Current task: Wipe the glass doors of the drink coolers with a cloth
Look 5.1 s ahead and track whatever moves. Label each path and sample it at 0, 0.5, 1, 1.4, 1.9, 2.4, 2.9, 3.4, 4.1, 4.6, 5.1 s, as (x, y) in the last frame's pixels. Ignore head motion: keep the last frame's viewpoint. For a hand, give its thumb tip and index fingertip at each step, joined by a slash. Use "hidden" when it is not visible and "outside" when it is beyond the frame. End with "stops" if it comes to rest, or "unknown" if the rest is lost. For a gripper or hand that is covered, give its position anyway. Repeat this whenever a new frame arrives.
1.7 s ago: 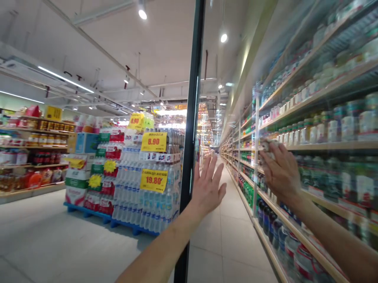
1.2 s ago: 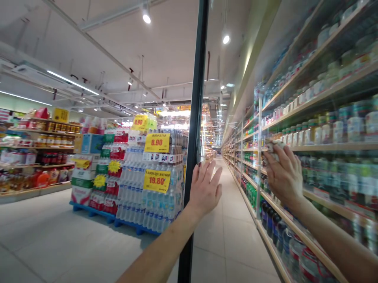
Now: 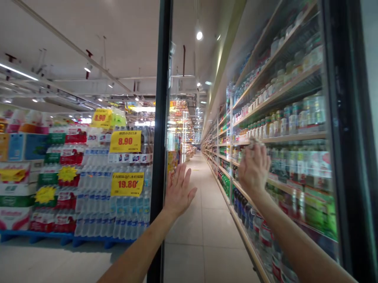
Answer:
small whitish cloth: (253, 146) (233, 167) (257, 149) (249, 159) (275, 159) (253, 161) (273, 142) (251, 153) (256, 138) (248, 138) (200, 130)
left hand: (194, 186)/(190, 169) (194, 186)/(191, 169) (194, 187)/(191, 170) (194, 186)/(192, 169) (195, 186)/(192, 170) (194, 186)/(191, 170) (194, 186)/(191, 170) (194, 187)/(191, 170) (194, 186)/(192, 170) (194, 186)/(192, 170) (178, 199)/(179, 181)
right hand: (239, 166)/(241, 152) (241, 175)/(236, 163) (252, 163)/(253, 150) (249, 173)/(242, 162) (265, 178)/(265, 164) (253, 173)/(249, 158) (265, 158)/(269, 141) (254, 160)/(250, 145) (261, 151)/(258, 137) (240, 159)/(237, 143) (202, 144)/(195, 131)

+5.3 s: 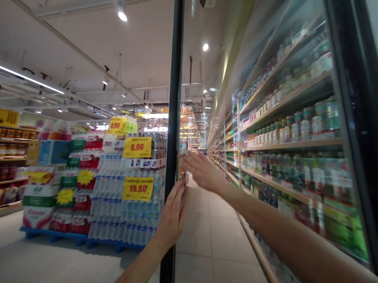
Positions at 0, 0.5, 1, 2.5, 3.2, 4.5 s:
small whitish cloth: (185, 159) (201, 155) (190, 161) (283, 145) (274, 151) (242, 171)
framed glass cooler door: (260, 149) (257, 144) (258, 145) (253, 145) (251, 148) (259, 158)
left hand: (181, 205)/(184, 187) (182, 195)/(185, 176) (189, 194)/(191, 177) (205, 179)/(198, 158) (205, 179)/(198, 159) (204, 200)/(201, 182)
right hand: (192, 175)/(183, 166) (207, 169)/(196, 161) (201, 164)/(189, 157) (268, 160)/(268, 146) (271, 165)/(269, 152) (242, 191)/(235, 177)

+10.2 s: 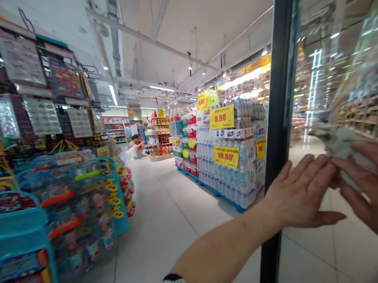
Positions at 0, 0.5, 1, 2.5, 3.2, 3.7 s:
framed glass cooler door: (334, 126) (377, 128) hidden hidden hidden hidden
left hand: (338, 212)/(323, 165) (335, 211)/(332, 170) (331, 206)/(331, 172) (312, 244)/(319, 219) (326, 254)/(322, 222) (328, 255)/(322, 222)

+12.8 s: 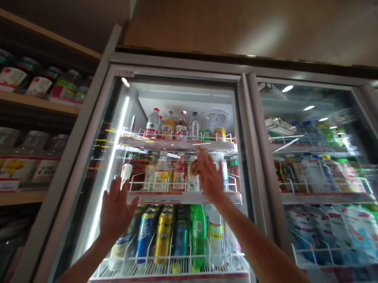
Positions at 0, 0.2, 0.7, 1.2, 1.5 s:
small whitish cloth: (197, 165) (201, 158) (185, 159) (162, 158) (132, 170)
left hand: (136, 197)/(128, 180) (136, 198)/(128, 181) (128, 172)/(119, 156) (123, 175)/(118, 159) (110, 178)/(105, 162)
right hand: (198, 171)/(195, 159) (203, 164)/(199, 156) (191, 166)/(192, 152) (170, 155)/(168, 144) (148, 166)/(143, 154)

